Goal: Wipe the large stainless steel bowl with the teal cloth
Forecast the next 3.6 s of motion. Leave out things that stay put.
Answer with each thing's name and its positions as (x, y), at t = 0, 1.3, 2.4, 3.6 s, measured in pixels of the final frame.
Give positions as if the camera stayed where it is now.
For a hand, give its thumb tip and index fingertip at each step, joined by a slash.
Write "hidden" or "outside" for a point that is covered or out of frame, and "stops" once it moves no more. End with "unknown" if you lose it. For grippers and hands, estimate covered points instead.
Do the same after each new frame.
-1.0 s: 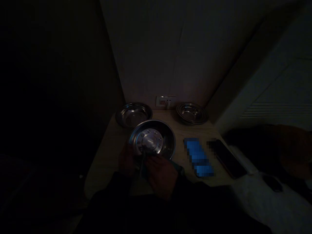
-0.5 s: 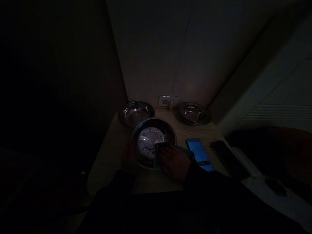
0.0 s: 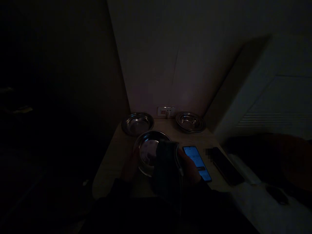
teal cloth: (167, 169) (167, 199) (173, 197) (171, 180)
left hand: (138, 145)/(140, 143) (149, 177)/(148, 167) (163, 181)/(156, 165) (143, 166)/(138, 158)
right hand: (175, 147)/(162, 150) (184, 200)/(174, 202) (176, 187)/(170, 175) (180, 172)/(175, 165)

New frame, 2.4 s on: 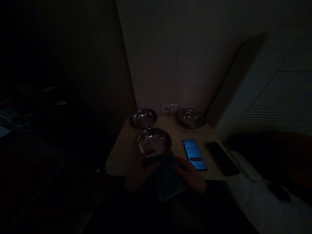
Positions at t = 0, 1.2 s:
teal cloth: (168, 175) (166, 162)
left hand: (160, 162)/(156, 152) (144, 150)/(141, 144)
right hand: (170, 167)/(167, 159) (173, 155)/(172, 151)

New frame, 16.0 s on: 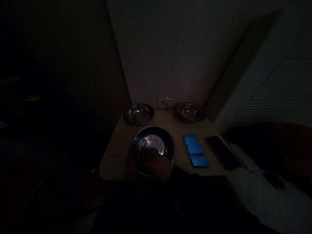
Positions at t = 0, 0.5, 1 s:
teal cloth: (149, 155) (156, 138) (147, 160)
right hand: (146, 165)/(141, 164) (157, 145)/(151, 139) (146, 169)/(145, 167)

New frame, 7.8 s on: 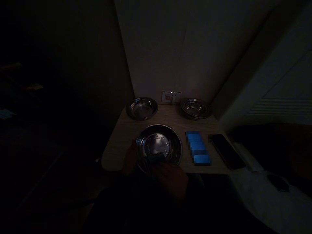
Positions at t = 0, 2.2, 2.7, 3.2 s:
teal cloth: (154, 162) (191, 143) (182, 151) (203, 179)
right hand: (156, 174)/(150, 167) (200, 141)/(192, 137) (193, 163)/(186, 146) (230, 179)/(215, 159)

